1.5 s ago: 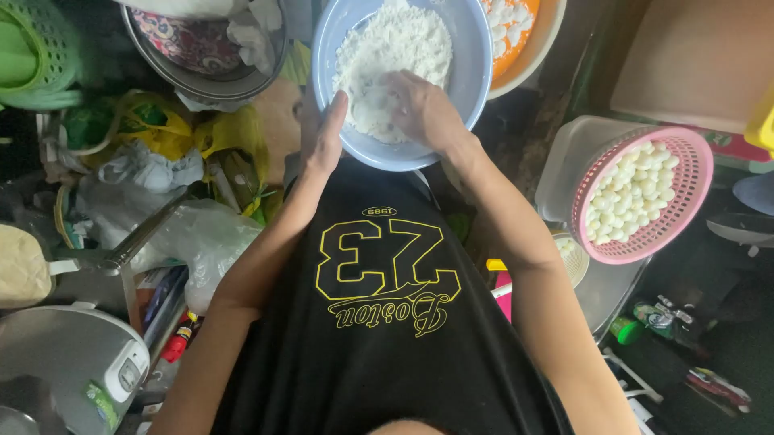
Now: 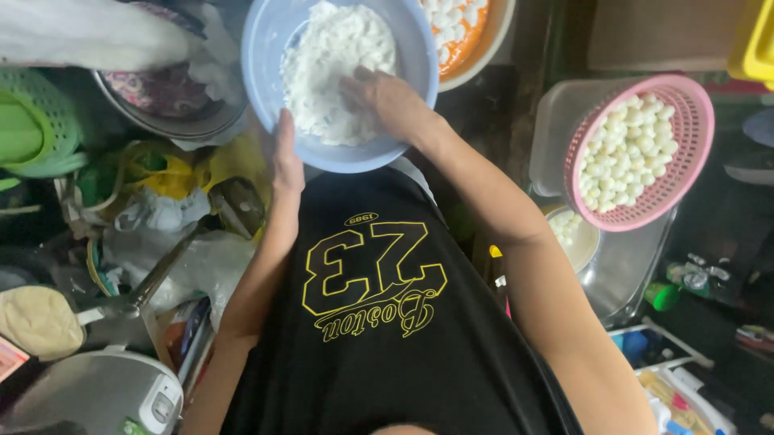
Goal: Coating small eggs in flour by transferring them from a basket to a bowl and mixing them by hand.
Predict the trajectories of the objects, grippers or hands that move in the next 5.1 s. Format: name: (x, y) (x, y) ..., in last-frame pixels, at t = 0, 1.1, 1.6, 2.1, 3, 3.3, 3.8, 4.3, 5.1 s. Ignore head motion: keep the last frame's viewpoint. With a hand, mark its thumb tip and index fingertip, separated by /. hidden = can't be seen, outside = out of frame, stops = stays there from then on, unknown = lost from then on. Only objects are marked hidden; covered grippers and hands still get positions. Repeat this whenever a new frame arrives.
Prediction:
light blue plastic bowl: (340, 75) (258, 104) (333, 70) (527, 264) (568, 328) (564, 324) (559, 319) (564, 325) (561, 326)
white plastic strainer with handle: (568, 237) (568, 237) (568, 237) (568, 237) (568, 237) (558, 245) (559, 244) (588, 275) (585, 300)
batch of small peeled eggs: (565, 227) (565, 227) (565, 227) (565, 227) (565, 227) (554, 234) (558, 234) (594, 262) (578, 301)
left hand: (284, 118)/(282, 103) (226, 170)/(209, 154) (273, 123)/(280, 107) (496, 220)/(492, 213) (547, 316)/(541, 306) (521, 284)/(518, 270) (534, 271)/(520, 266) (559, 301)/(546, 292) (568, 316)/(562, 305)
right hand: (352, 101)/(345, 94) outside/(385, 19) (433, 74)/(424, 44) (538, 277)/(568, 257) (570, 346)/(579, 334) (563, 339)/(570, 327) (545, 332)/(553, 323) (551, 337)/(559, 328) (559, 346)/(565, 336)

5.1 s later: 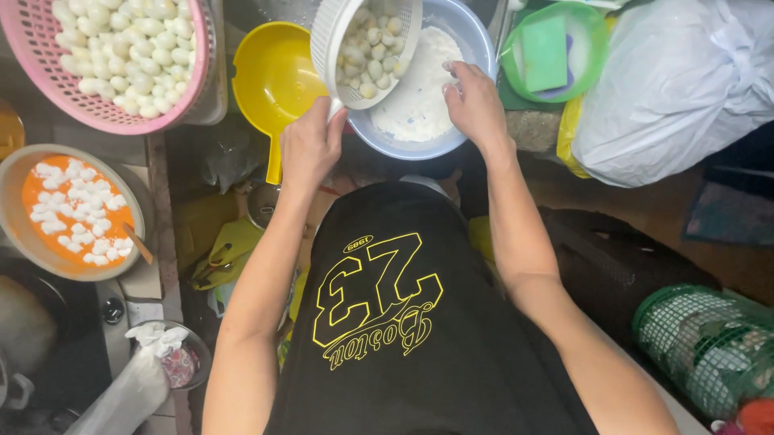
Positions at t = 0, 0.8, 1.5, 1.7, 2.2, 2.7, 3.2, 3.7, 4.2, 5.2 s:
light blue plastic bowl: (418, 77) (415, 82) (415, 86) (414, 88) (415, 90) (414, 92) (390, 113) (332, 129) (334, 132) (159, 250)
white plastic strainer with handle: (366, 43) (407, 50) (276, 81) (278, 90) (264, 97) stops
batch of small peeled eggs: (370, 53) (417, 100) (416, 91) (414, 93) (413, 95) (410, 95) (379, 121) (346, 134) (338, 136) (184, 252)
left hand: (343, 113)/(329, 118) (358, 109)/(355, 100) (277, 147)/(278, 154) (278, 148)/(280, 156) (349, 165)/(341, 148) (385, 133)/(378, 111) (356, 157)/(358, 135) (305, 180)/(307, 161) (305, 180)/(308, 155) (155, 298)/(167, 279)
right hand: (449, 85)/(446, 64) (458, 87)/(454, 71) (461, 84)/(460, 68) (456, 86)/(455, 72) (443, 94)/(444, 74) (441, 100)/(439, 82) (390, 112)/(374, 94) (379, 117)/(363, 99) (351, 116)/(334, 104) (243, 197)/(237, 197)

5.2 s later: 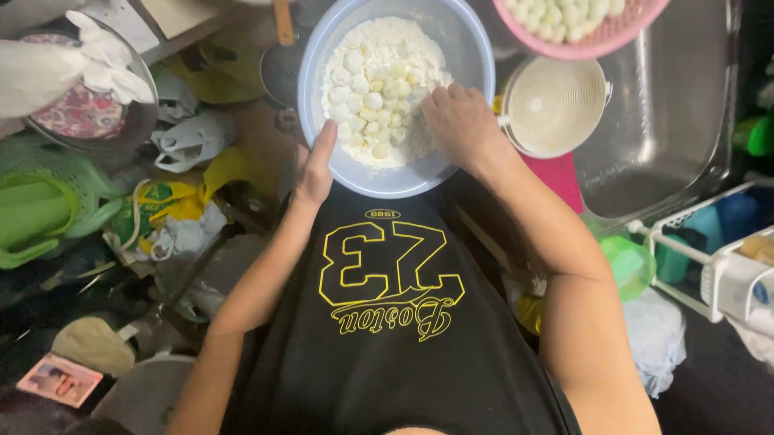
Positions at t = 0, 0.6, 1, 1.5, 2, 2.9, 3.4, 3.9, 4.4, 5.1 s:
light blue plastic bowl: (395, 94) (226, 2) outside (329, 10) outside (263, 11) (240, 6) outside (88, 22) (185, 60)
batch of small peeled eggs: (377, 106) (198, 19) (197, 15) (310, 26) (384, 28) (268, 35) (207, 26) (197, 19) (106, 64) (181, 76)
left hand: (347, 125)/(334, 103) (165, 49)/(171, 18) (166, 52)/(160, 20) (251, 54)/(261, 32) (309, 71)/(305, 39) (217, 105)/(231, 82) (178, 66)/(178, 43) (175, 46)/(197, 61) (89, 93)/(71, 59) (196, 130)/(195, 131)
right hand: (441, 123)/(437, 116) (295, 19)/(313, 21) (291, 0)/(305, 13) (681, 32)/(683, 39) (613, 145)/(619, 144) outside outside (306, 25)/outside outside outside

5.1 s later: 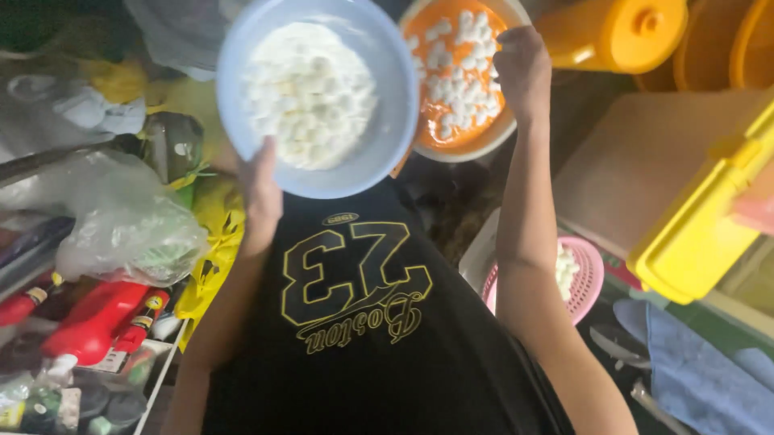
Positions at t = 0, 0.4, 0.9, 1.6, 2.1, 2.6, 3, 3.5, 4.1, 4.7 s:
light blue plastic bowl: (318, 94) (301, 91) (332, 94) (371, 102) (369, 98) (359, 101) (367, 99) (322, 88) (315, 80) (374, 96)
batch of small peeled eggs: (302, 97) (281, 104) (305, 106) (337, 107) (336, 105) (327, 111) (339, 120) (303, 94) (294, 92) (339, 98)
left hand: (271, 140)/(258, 123) (261, 150)/(235, 119) (287, 140)/(279, 114) (319, 136)/(296, 101) (322, 121)/(303, 94) (312, 133)/(282, 78) (313, 131)/(295, 78) (279, 136)/(259, 125) (273, 129)/(249, 104) (316, 127)/(309, 117)
right hand: (506, 62)/(501, 43) (482, 38)/(483, 36) (481, 42)/(477, 29) (387, 108)/(390, 85) (388, 130)/(398, 90) (397, 113)/(394, 94) (385, 108)/(384, 92) (499, 89)/(491, 74) (455, 121)/(450, 111) (410, 116)/(405, 82)

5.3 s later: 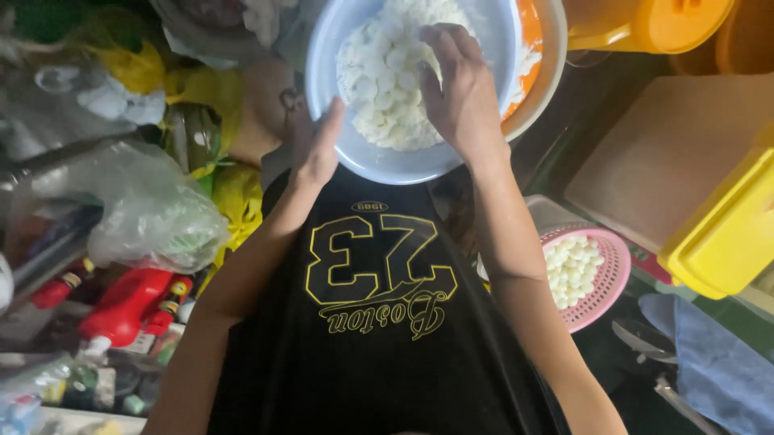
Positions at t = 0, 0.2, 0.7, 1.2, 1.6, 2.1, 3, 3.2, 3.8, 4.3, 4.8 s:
light blue plastic bowl: (412, 77) (419, 86) (422, 90) (408, 92) (386, 77) (356, 64) (323, 61) (325, 69) (382, 90) (377, 94) (347, 73)
batch of small peeled eggs: (385, 87) (391, 99) (393, 104) (386, 109) (369, 100) (364, 86) (340, 90) (335, 93) (359, 133) (351, 131) (352, 103)
left hand: (346, 100)/(351, 85) (349, 107)/(353, 73) (355, 107)/(353, 71) (345, 110)/(324, 80) (322, 106)/(313, 78) (298, 111)/(289, 73) (274, 100)/(254, 82) (273, 108)/(268, 92) (316, 114)/(307, 97) (312, 124)/(304, 98) (290, 119)/(282, 98)
right hand: (428, 60)/(425, 30) (441, 49)/(437, 16) (420, 48)/(403, 32) (396, 60)/(378, 37) (404, 56)/(387, 30) (475, 42)/(467, 29) outside unknown

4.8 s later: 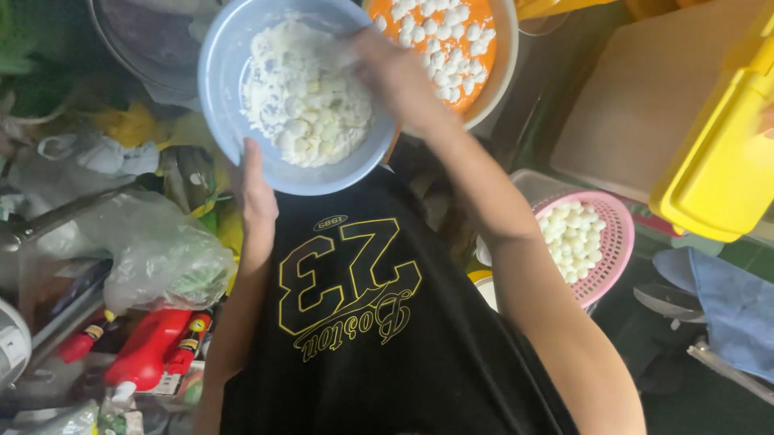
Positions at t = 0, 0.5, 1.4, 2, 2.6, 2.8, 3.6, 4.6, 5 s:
light blue plastic bowl: (299, 92) (277, 103) (310, 84) (319, 103) (304, 98) (315, 99) (294, 99) (341, 109) (337, 112)
batch of small peeled eggs: (310, 118) (300, 125) (284, 99) (287, 118) (282, 113) (294, 114) (275, 119) (311, 120) (308, 119)
left hand: (250, 143)/(245, 127) (233, 164)/(217, 143) (252, 143)/(255, 127) (248, 152)/(255, 140) (251, 150)/(253, 127) (256, 143)/(258, 120) (245, 158)/(233, 132) (275, 140)/(277, 140) (274, 142)/(278, 120)
right hand: (367, 74)/(342, 52) (499, 21)/(493, 12) (388, 70)/(370, 52) (343, 81)/(334, 64) (347, 84)/(329, 69) (342, 90)/(322, 84) (479, 78)/(480, 69) (372, 133)/(353, 87) (364, 127)/(368, 103)

